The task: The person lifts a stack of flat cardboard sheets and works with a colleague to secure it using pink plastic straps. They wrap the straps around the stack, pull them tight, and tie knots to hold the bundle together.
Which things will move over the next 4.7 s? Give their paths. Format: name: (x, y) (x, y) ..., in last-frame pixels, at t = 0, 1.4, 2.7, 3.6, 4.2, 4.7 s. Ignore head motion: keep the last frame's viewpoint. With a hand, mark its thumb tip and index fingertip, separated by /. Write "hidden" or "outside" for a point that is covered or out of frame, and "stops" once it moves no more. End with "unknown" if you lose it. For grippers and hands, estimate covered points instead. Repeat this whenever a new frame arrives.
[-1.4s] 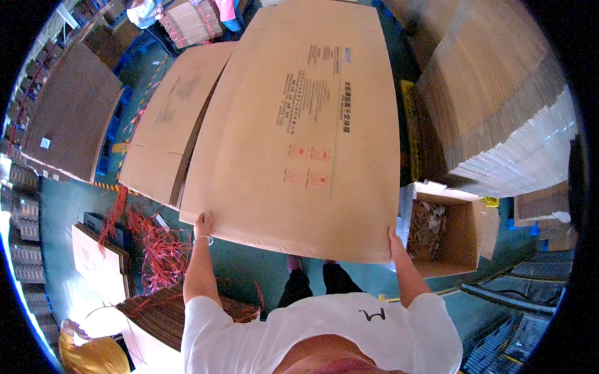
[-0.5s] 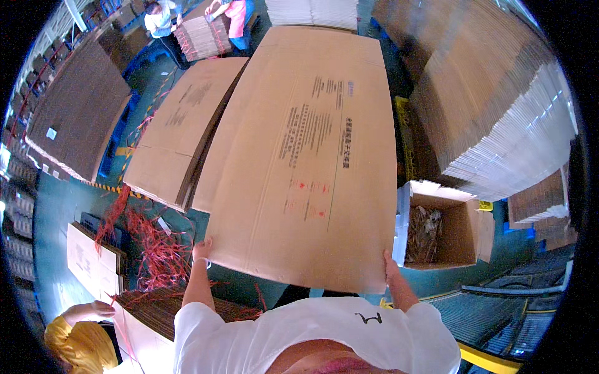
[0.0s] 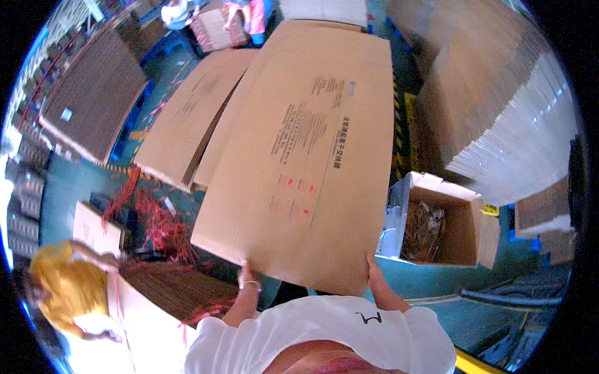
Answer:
bundle of flat printed cardboard sheets: (304, 142) (278, 171) (238, 188) (158, 273) (144, 305) (144, 343)
left hand: (246, 259)/(250, 260) (275, 315)/(275, 312) (257, 343)/(254, 336) outside outside outside
right hand: (370, 254)/(362, 254) (362, 209)/(356, 211) (321, 161)/(322, 156) (265, 284)/(268, 262) (230, 326)/(234, 309) outside/(221, 367)

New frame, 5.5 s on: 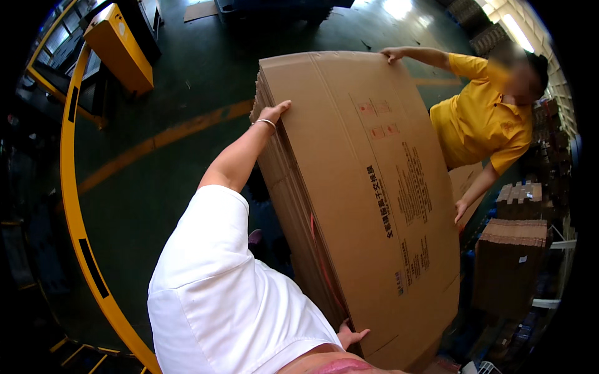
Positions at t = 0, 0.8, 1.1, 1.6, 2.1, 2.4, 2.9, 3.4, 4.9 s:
bundle of flat printed cardboard sheets: (391, 206) (377, 217) (376, 205) (386, 188) stops
pink plastic strap: (320, 257) (320, 257) (320, 257) (320, 257) (320, 257) (320, 257) (300, 158) (287, 97) (331, 42)
left hand: (290, 101)/(287, 106) (269, 85)/(270, 89) (264, 88)/(261, 89) (260, 182)/(257, 186) (209, 213)/(208, 210) (175, 197)/(174, 193) (199, 120)/(201, 116) (270, 58)/(272, 67) (325, 46)/(322, 51)
right hand: (372, 329)/(364, 323) (356, 309)/(354, 301) (353, 288)/(349, 283) (334, 292)/(326, 287) (285, 274)/(284, 276) (263, 244)/(263, 245) (258, 191)/(258, 193) (270, 166)/(269, 167) (203, 198)/(201, 198)

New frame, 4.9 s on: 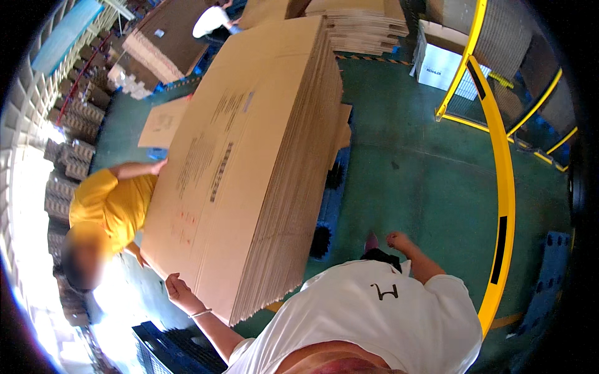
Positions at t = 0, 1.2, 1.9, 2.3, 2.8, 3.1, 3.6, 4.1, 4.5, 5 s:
pink plastic strap: (171, 280) (200, 152) (222, 88) (248, 40) (278, 35) (287, 52) (282, 58) (289, 68) (285, 67) (284, 69)
left hand: (172, 277)/(179, 276) (218, 120)/(222, 123) (221, 111)/(225, 113) (245, 63)/(247, 67) (286, 32)/(286, 34) (304, 23)/(303, 21) (306, 14)/(306, 13) (308, 21)/(306, 22) (298, 24)/(298, 25) (300, 27)/(301, 28)
right hand: (387, 240)/(388, 241) (384, 84)/(386, 87) (318, 35)/(316, 36) (315, 38)/(313, 41) (306, 32)/(305, 36) (306, 25)/(305, 27) (306, 26)/(304, 27) (306, 29)/(302, 32) (305, 24)/(303, 22) (309, 27)/(310, 27)

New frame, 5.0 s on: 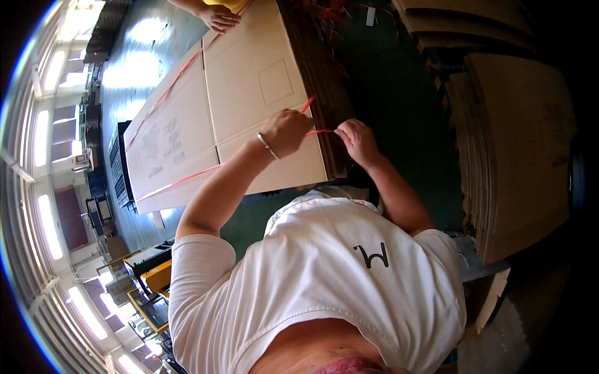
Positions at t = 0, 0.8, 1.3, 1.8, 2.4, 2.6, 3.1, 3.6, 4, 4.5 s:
pink plastic strap: (208, 170) (209, 169) (221, 163) (223, 163) (217, 166) (217, 164) (215, 162) (224, 163) (224, 170) (224, 170)
left hand: (301, 129)/(308, 127) (297, 130)/(295, 132) (313, 132)/(319, 128) (317, 146)/(319, 143) (329, 125)/(329, 119) (334, 118)/(334, 114) (333, 118)/(332, 117) (280, 143)/(266, 125) (275, 182)/(261, 192) (283, 175)/(283, 181)
right hand: (337, 131)/(341, 131) (330, 121)/(332, 129) (322, 131)/(326, 132) (326, 132)/(335, 128) (334, 122)/(334, 123) (336, 122)/(339, 126) (335, 116)/(339, 117) (372, 96)/(370, 84) (251, 37)/(238, 30) (234, 19)/(245, 15)

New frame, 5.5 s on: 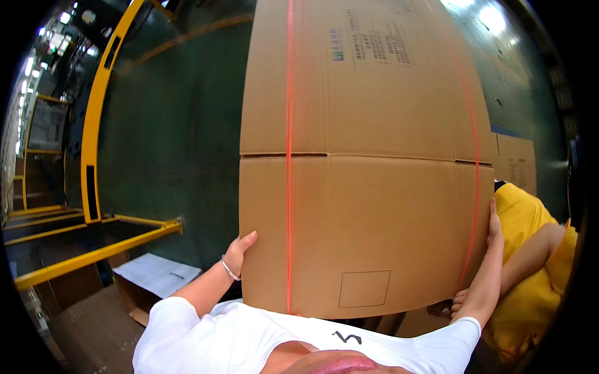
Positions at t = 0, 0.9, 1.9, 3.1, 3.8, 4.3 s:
pink plastic strap: hidden hidden (390, 292) (364, 300) (287, 354) (168, 209)
left hand: (256, 234)/(271, 230) (221, 223)/(225, 221) (347, 279)/(352, 275) (324, 300)/(322, 297) (244, 350)/(245, 350) (31, 167)/(29, 152)
right hand: (493, 199)/(481, 203) (267, 319)/(271, 316) outside (318, 371)/outside (243, 353)/(254, 357) (278, 344)/(275, 338)

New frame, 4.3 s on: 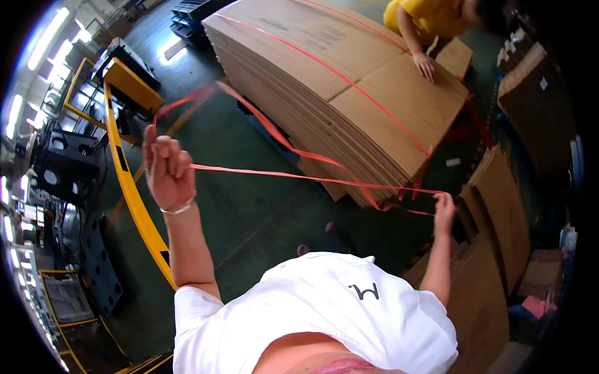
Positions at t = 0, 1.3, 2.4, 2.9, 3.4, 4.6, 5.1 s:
pink plastic strap: (304, 177) (241, 30) (337, 64) (337, 64) (337, 64) hidden hidden
bundle of flat printed cardboard sheets: (477, 299) (477, 299) (477, 299) (477, 299) (477, 299) (471, 336) (473, 336)
left hand: (158, 148)/(159, 124) (189, 6)/(192, 3) (242, 9)/(242, 2) (262, 146)/(266, 156) (315, 195)/(319, 204) (411, 302)/(405, 299) (410, 301)/(405, 297)
right hand: (441, 195)/(435, 198) (289, 45)/(289, 42) (251, 77)/(256, 71) (253, 201)/(259, 203) (279, 243)/(283, 245) (388, 319)/(385, 319) (394, 324)/(389, 325)

